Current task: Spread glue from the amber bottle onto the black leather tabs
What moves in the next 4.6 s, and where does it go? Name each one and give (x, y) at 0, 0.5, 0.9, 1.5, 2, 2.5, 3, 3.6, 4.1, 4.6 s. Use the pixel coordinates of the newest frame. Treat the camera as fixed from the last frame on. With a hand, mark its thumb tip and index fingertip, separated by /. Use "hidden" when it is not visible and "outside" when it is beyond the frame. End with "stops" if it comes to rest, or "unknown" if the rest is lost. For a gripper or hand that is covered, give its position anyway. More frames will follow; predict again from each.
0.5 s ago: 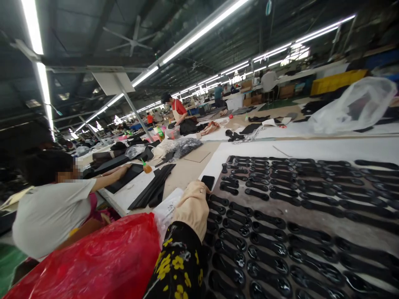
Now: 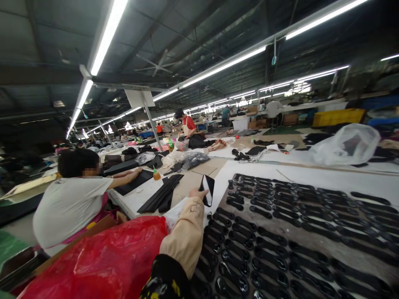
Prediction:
black smartphone: (207, 190) outside hidden hidden hidden hidden hidden hidden hidden hidden
left hand: (204, 184)/(206, 189) outside outside outside outside outside outside outside outside outside

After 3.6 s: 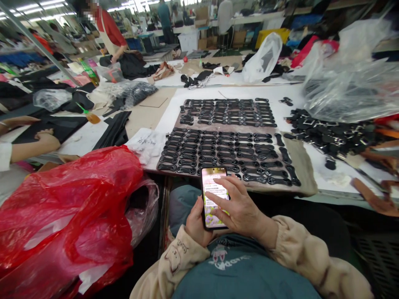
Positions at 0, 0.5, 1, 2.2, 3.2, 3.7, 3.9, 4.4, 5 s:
right hand: (214, 210)/(207, 196) (215, 209)/(208, 196) (237, 196)/(235, 195) (222, 210)/(217, 199) (235, 196)/(232, 193) (220, 217)/(223, 180) (219, 212)/(222, 181) (230, 202)/(228, 182) (218, 221)/(211, 207)

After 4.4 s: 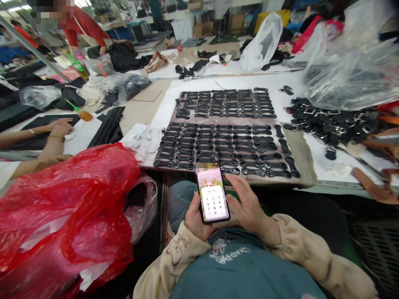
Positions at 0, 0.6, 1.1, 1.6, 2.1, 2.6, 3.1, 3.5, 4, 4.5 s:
right hand: (228, 197)/(225, 177) (216, 216)/(209, 202) (219, 215)/(212, 201) (220, 211)/(214, 200) (220, 212)/(213, 201) (226, 208)/(219, 198) (228, 204)/(222, 193) (232, 198)/(226, 185) (223, 193)/(217, 178) (216, 191)/(212, 174)

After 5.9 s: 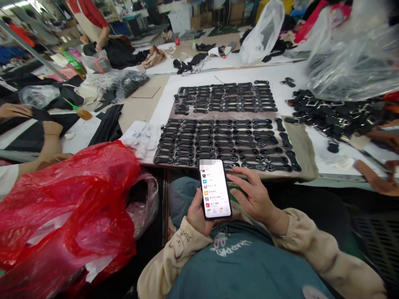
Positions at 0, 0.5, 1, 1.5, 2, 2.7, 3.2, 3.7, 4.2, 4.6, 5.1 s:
right hand: (234, 190)/(228, 177) (234, 202)/(226, 194) (231, 208)/(225, 199) (232, 196)/(226, 185) (234, 199)/(227, 186) (231, 205)/(223, 195) (232, 203)/(224, 190) (225, 211)/(218, 197) (226, 211)/(218, 197) (233, 204)/(225, 194) (234, 202)/(227, 193)

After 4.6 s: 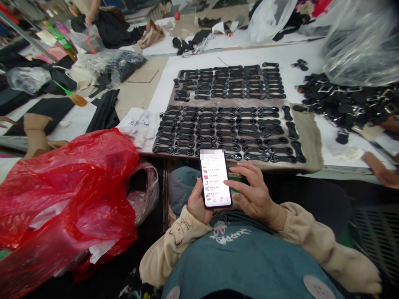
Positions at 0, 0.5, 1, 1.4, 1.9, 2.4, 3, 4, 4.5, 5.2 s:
right hand: (234, 194)/(226, 184) (235, 192)/(228, 183) (235, 190)/(228, 183) (235, 190)/(228, 182) (236, 189)/(228, 182) (235, 189)/(229, 182) (235, 188)/(228, 181) (234, 188)/(227, 179) (235, 187)/(227, 176) (225, 180)/(220, 163)

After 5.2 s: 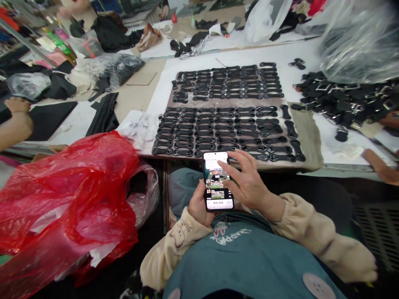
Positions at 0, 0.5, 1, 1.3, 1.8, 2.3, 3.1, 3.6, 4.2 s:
black smartphone: (218, 181) (217, 182) (230, 143) (242, 134) (248, 141) (252, 143) (253, 143) (248, 141) (248, 139)
left hand: (203, 178)/(218, 174) (203, 178)/(217, 173) (214, 138)/(227, 132) (225, 133)/(234, 127) (233, 139)/(240, 135) (236, 142)/(244, 137) (235, 141)/(247, 137) (234, 137)/(246, 133) (233, 136)/(249, 132)
right hand: (224, 181)/(219, 164) (239, 171)/(233, 160) (250, 128)/(243, 117) (250, 129)/(246, 116) (254, 131)/(250, 124) (255, 130)/(254, 126) (263, 129)/(257, 124) (272, 130)/(273, 123) (268, 131)/(268, 126)

